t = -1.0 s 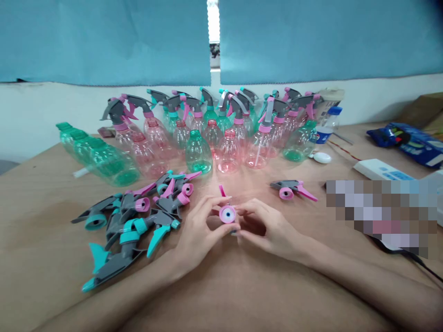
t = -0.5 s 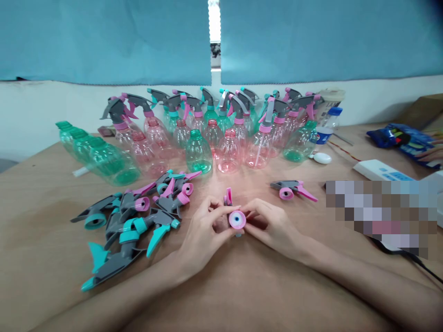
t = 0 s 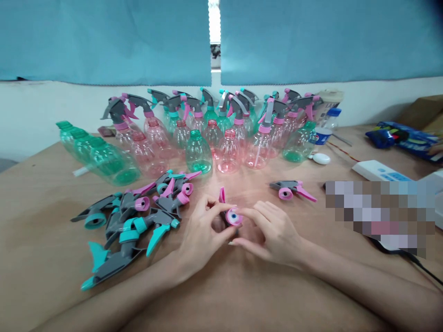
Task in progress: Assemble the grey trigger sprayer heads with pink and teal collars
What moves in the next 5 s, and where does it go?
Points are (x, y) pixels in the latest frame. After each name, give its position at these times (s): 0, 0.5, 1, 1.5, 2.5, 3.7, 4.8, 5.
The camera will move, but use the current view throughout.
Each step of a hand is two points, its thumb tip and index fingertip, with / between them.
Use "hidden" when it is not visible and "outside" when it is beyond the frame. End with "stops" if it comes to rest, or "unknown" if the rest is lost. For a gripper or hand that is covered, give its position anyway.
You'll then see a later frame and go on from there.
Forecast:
grey sprayer head with pink collar: (229, 218) (229, 217) (234, 222) stops
left hand: (233, 223)/(236, 211) (235, 222)/(237, 210) (240, 228)/(242, 213) (241, 229)/(243, 216) (240, 229)/(245, 224) (240, 229)/(247, 214) (240, 228)/(244, 214) (237, 227)/(244, 211)
right hand: (234, 241)/(238, 217) (235, 238)/(237, 215) (240, 235)/(238, 222) (241, 235)/(239, 223) (242, 236)/(249, 236) (250, 222)/(244, 228) (252, 226)/(243, 219) (251, 226)/(242, 218)

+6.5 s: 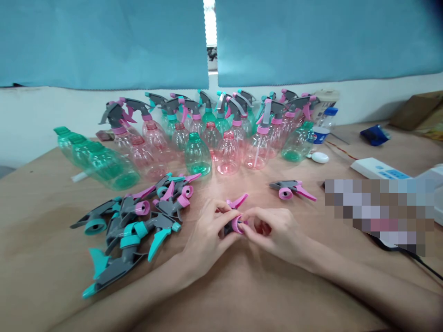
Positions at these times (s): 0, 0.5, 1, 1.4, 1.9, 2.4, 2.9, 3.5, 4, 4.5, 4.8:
grey sprayer head with pink collar: (234, 222) (237, 225) (237, 224) (238, 225) (237, 223) (248, 216) (301, 216) (295, 199) stops
left hand: (240, 230)/(243, 218) (241, 232)/(244, 222) (242, 232)/(245, 220) (245, 234)/(247, 220) (245, 233)/(246, 219) (256, 227)/(261, 215) (314, 238)/(317, 212) (256, 217)/(256, 212) (266, 200)/(273, 197) (290, 199)/(298, 189) (285, 198)/(294, 188)
right hand: (245, 226)/(242, 223) (244, 235)/(246, 233) (241, 229)/(249, 224) (239, 224)/(248, 222) (241, 227)/(246, 220) (256, 231)/(258, 216) (316, 223)/(317, 216) (306, 212)/(318, 210) (304, 214)/(316, 207) (304, 214)/(318, 206) (300, 212)/(315, 208)

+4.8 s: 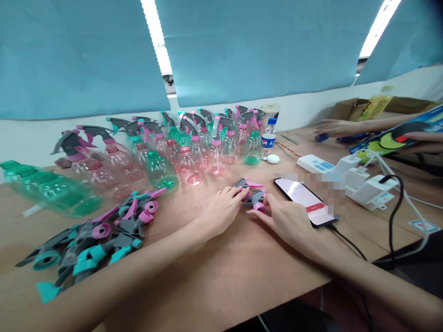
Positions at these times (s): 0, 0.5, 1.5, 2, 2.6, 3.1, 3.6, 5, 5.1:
grey sprayer head with teal collar: (70, 286) (70, 286) (70, 286) (63, 303) outside (192, 224) (195, 218) (204, 222) (205, 223)
left hand: (240, 202)/(248, 192) (209, 222)/(219, 209) (74, 275)/(81, 276) (92, 273)/(76, 295) outside/(35, 328) (198, 229)/(200, 219) (203, 225)/(205, 212) (210, 233)/(213, 223) (209, 233)/(212, 226)
right hand: (252, 212)/(266, 206) (243, 215)/(259, 207) (164, 261)/(170, 264) (114, 286)/(109, 276) (135, 272)/(116, 263) (215, 208)/(214, 204) (210, 227)/(204, 217) (212, 236)/(212, 229) (210, 240)/(211, 231)

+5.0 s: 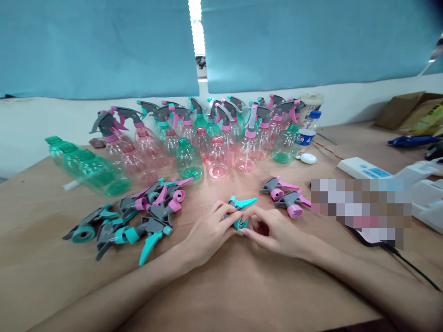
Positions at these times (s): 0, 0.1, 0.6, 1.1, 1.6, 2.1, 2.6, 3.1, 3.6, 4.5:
left hand: (242, 230)/(244, 220) (241, 229)/(243, 223) (242, 230)/(243, 222) (240, 226)/(244, 212) (241, 228)/(244, 212) (236, 223)/(243, 205) (240, 228)/(248, 211) (243, 230)/(250, 218) (241, 228)/(247, 215) (238, 223)/(244, 210)
right hand: (244, 233)/(244, 226) (242, 237)/(242, 228) (240, 240)/(236, 227) (240, 237)/(250, 237) (245, 230)/(252, 229) (246, 232)/(237, 215) (246, 233)/(240, 225) (244, 235)/(243, 235) (244, 230)/(245, 234) (247, 224)/(237, 225)

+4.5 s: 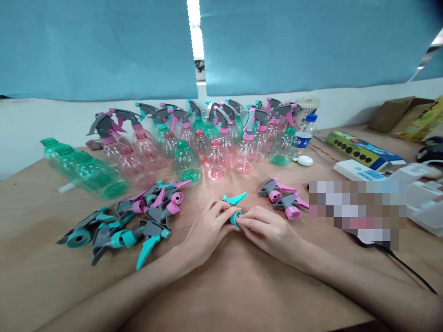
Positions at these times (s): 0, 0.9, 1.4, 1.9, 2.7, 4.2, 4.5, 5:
grey sprayer head with teal collar: (233, 215) (233, 213) (230, 210) (227, 206) (236, 218) (237, 219) (237, 219) (231, 218)
left hand: (237, 225)/(243, 212) (236, 222)/(241, 211) (232, 219)/(237, 209) (230, 215)/(231, 206) (239, 228)/(243, 216) (242, 230)/(245, 217) (242, 229)/(245, 217) (238, 223)/(237, 215)
right hand: (245, 226)/(236, 228) (247, 222)/(249, 230) (259, 202)/(279, 202) (240, 221)/(251, 212) (246, 217)/(249, 222) (248, 228)/(245, 223) (247, 225)/(244, 224) (243, 225)/(239, 219)

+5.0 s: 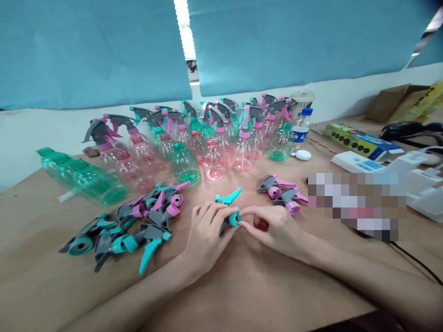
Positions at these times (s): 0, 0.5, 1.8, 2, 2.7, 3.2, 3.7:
grey sprayer head with teal collar: (230, 217) (237, 218) (234, 216) (239, 219) (323, 267) (328, 242) (307, 222)
left hand: (238, 222)/(237, 214) (239, 226)/(244, 210) (236, 223)/(240, 213) (238, 223)/(240, 213) (298, 254)/(289, 234) (288, 242)/(294, 230) (251, 226)/(255, 217)
right hand: (243, 223)/(239, 218) (247, 223)/(240, 219) (244, 225)/(242, 229) (246, 225)/(239, 224) (302, 259)/(301, 243) (312, 249)/(310, 235) (289, 222)/(293, 205)

